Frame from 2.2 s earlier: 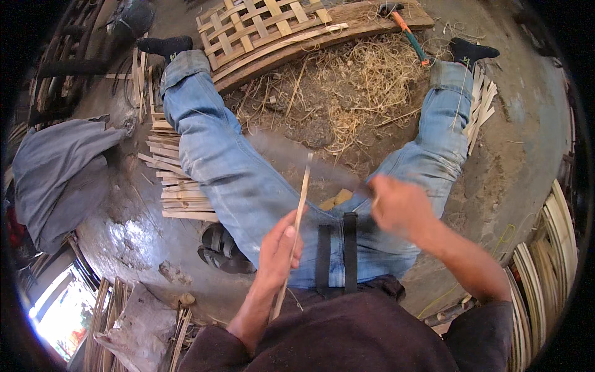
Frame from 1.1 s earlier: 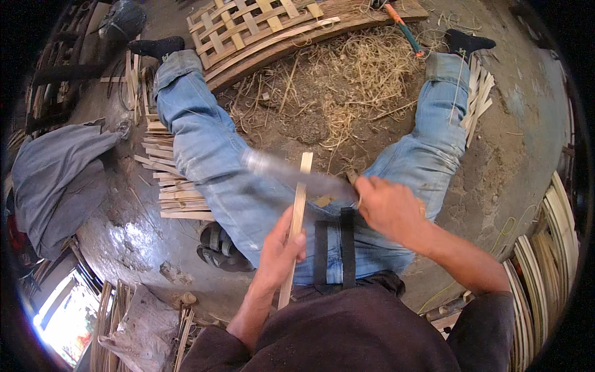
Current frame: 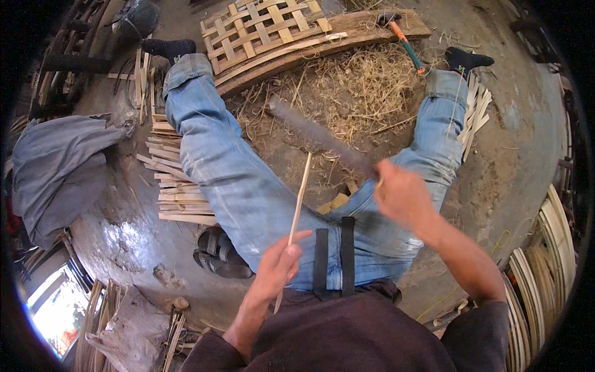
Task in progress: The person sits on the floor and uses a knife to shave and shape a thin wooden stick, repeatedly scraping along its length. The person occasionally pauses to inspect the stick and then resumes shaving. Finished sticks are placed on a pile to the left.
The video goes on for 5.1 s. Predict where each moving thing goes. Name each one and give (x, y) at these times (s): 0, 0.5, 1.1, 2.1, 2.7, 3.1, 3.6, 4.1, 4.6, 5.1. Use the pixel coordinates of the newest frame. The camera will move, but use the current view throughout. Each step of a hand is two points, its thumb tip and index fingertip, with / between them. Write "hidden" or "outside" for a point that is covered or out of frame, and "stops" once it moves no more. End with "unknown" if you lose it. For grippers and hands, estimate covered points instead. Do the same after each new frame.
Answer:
thin pale wooden strip: (293, 232) (294, 236) (286, 245) (291, 244) (291, 245) (291, 244) (292, 244) (289, 239) (291, 234) (187, 72)
large knife with wooden handle: (340, 150) (340, 158) (331, 184) (335, 181) (318, 234) (332, 191) (338, 164) (332, 173) (317, 192) (399, 138)
left hand: (293, 241)/(306, 233) (294, 241)/(307, 238) (290, 240)/(298, 229) (290, 246)/(293, 229) (293, 246)/(300, 232) (289, 242)/(301, 235) (291, 242)/(303, 228) (288, 234)/(294, 216) (288, 228)/(306, 222) (139, 55)/(163, 30)
right hand: (378, 183)/(383, 177) (373, 198)/(379, 187) (366, 216)/(370, 207) (368, 212)/(373, 204) (367, 230)/(370, 223) (369, 216)/(374, 206) (368, 206)/(371, 200) (368, 202)/(372, 194) (361, 200)/(363, 192) (371, 154)/(377, 155)

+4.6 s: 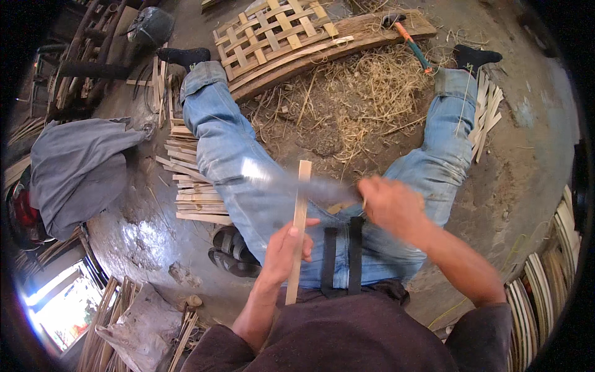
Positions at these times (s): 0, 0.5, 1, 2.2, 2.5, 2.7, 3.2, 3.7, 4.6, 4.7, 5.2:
thin pale wooden strip: (298, 232) (194, 80) (341, 147) (323, 130) (318, 131) (326, 123) (328, 128) (324, 139) (321, 123) (318, 124) (316, 128)
large knife with wooden handle: (325, 191) (406, 137) (383, 112) (360, 129) (410, 102) (373, 109) (336, 153) (372, 115) (353, 117) (331, 136) (330, 144)
left hand: (295, 225)/(314, 221) (151, 67)/(172, 44) (296, 196)/(300, 185) (299, 169)/(296, 171) (285, 184)/(287, 183) (308, 158)/(315, 165) (306, 164)/(312, 172) (291, 189)/(295, 202) (311, 165)/(323, 172) (308, 166)/(320, 176) (302, 173)/(310, 184)
right hand: (369, 200)/(371, 191) (378, 153)/(385, 155) (358, 119)/(363, 118) (381, 156)/(385, 146) (407, 123)/(410, 114) (387, 132)/(391, 123) (361, 169)/(364, 160) (384, 140)/(385, 129) (372, 138)/(375, 132) (355, 159)/(357, 153) (359, 154)/(359, 147)

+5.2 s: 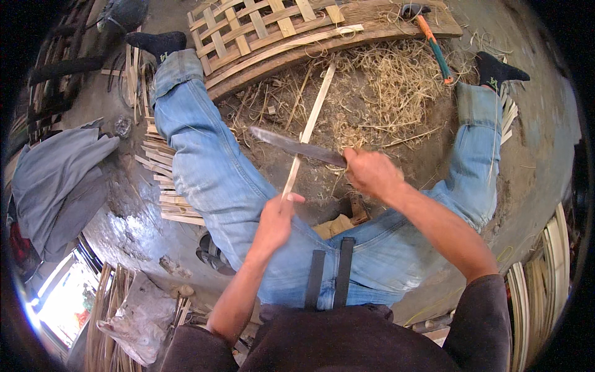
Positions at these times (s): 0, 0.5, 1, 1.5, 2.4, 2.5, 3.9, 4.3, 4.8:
thin pale wooden strip: (306, 138) (310, 170) (337, 138) (341, 134) (316, 163) (311, 160) (331, 137) stops
large knife with wooden handle: (322, 154) (394, 110) (361, 119) (318, 185) (390, 109) (374, 116) (374, 118) (362, 137) (373, 129)
left hand: (288, 193)/(298, 201) (271, 242)/(280, 243) (301, 179)/(308, 192) (298, 185)/(298, 195) (265, 234)/(270, 244) (265, 234)/(271, 245) (298, 183)/(304, 197) (304, 179)/(316, 179) (308, 182)/(312, 179)
right hand: (353, 169)/(355, 161) (396, 142)/(400, 134) (379, 148)/(386, 141) (354, 194)/(360, 186) (401, 140)/(406, 131) (396, 146)/(401, 136) (392, 143)/(398, 135) (371, 165)/(377, 154) (384, 150)/(390, 138)

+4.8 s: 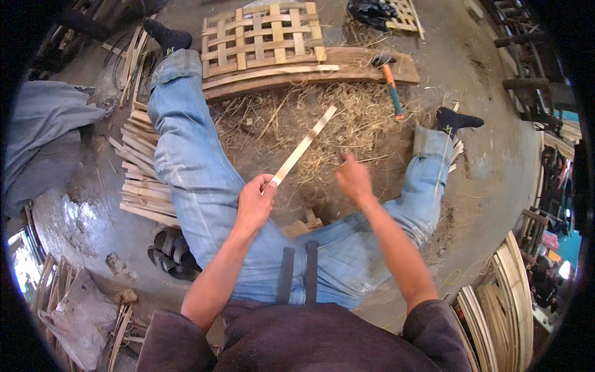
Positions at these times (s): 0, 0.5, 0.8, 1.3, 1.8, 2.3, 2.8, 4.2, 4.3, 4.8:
thin pale wooden strip: (301, 150) (293, 152) (294, 154) (292, 152) (286, 146) (286, 149) (287, 150) (285, 146) (286, 148) (279, 149)
large knife with wooden handle: (333, 152) (307, 154) (337, 146) (332, 145) (271, 192) (302, 156) (345, 129) (304, 166) (304, 160) (327, 141)
left hand: (275, 183)/(277, 183) (263, 186)/(268, 188) (262, 191)/(267, 191) (253, 182)/(248, 177) (252, 190)/(244, 187) (249, 193)/(242, 191) (247, 187)/(241, 190) (243, 181)/(242, 187) (245, 181)/(243, 182) (242, 184)/(237, 184)
right hand: (340, 170)/(346, 161) (328, 170)/(331, 165) (344, 164)/(348, 160) (338, 166)/(345, 160) (299, 201)/(303, 195) (323, 177)/(326, 170) (346, 157)/(349, 151) (321, 182)/(325, 178) (322, 179)/(325, 176) (323, 169)/(327, 165)

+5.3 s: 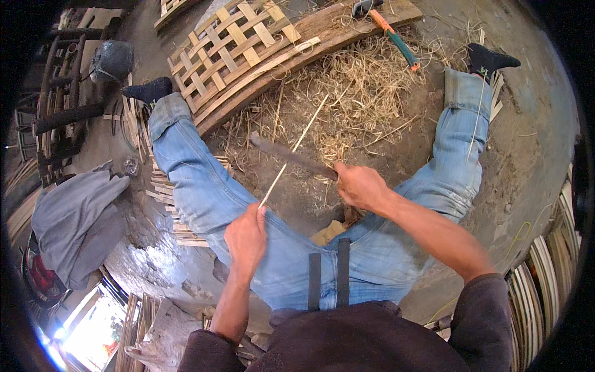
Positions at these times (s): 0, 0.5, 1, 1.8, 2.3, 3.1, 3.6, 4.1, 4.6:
thin pale wooden strip: (292, 153) (297, 157) (295, 157) (293, 173) (292, 157) (292, 184) (306, 163) (296, 161) (294, 157)
large knife with wooden handle: (316, 166) (336, 137) (300, 194) (340, 122) (298, 206) (362, 132) (342, 145) (323, 150) (316, 156)
left hand: (260, 211)/(258, 212) (258, 210)/(262, 217) (260, 208)/(264, 223) (264, 225)/(274, 239) (266, 215)/(274, 228) (261, 244)/(269, 257) (285, 205)/(284, 195) (277, 211)/(270, 199) (271, 205)/(270, 201)
right hand: (345, 178)/(346, 171) (349, 164)/(351, 154) (334, 192)/(336, 185) (364, 148)/(368, 138) (328, 206)/(331, 200) (369, 163)/(372, 150) (359, 170)/(364, 159) (339, 185)/(346, 179) (339, 176)/(343, 171)

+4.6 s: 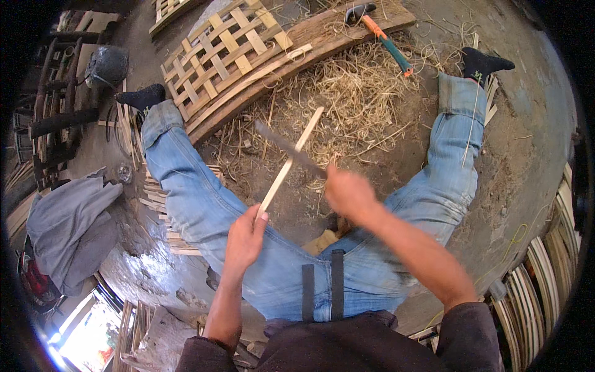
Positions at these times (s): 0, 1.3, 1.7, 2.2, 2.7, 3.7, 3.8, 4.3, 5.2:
thin pale wooden strip: (287, 166) (293, 169) (281, 174) (296, 168) (267, 203) (264, 203) (265, 202) (282, 217) (255, 212)
large knife with wooden handle: (310, 165) (295, 205) (307, 183) (302, 176) (336, 162) (251, 271) (280, 218) (337, 139) (290, 208)
left hand: (264, 214)/(263, 209) (263, 210)/(269, 213) (247, 221)/(257, 232) (268, 204)/(279, 217) (238, 267)/(248, 283) (237, 282)/(252, 291) (239, 281)/(254, 292) (253, 281)/(265, 275) (242, 282)/(254, 274)
right hand: (333, 185)/(337, 179) (325, 214)/(326, 206) (339, 191)/(341, 183) (329, 194)/(329, 186) (351, 190)/(357, 177) (299, 274)/(304, 268) (312, 250)/(319, 242) (351, 190)/(362, 172) (329, 226)/(329, 219)

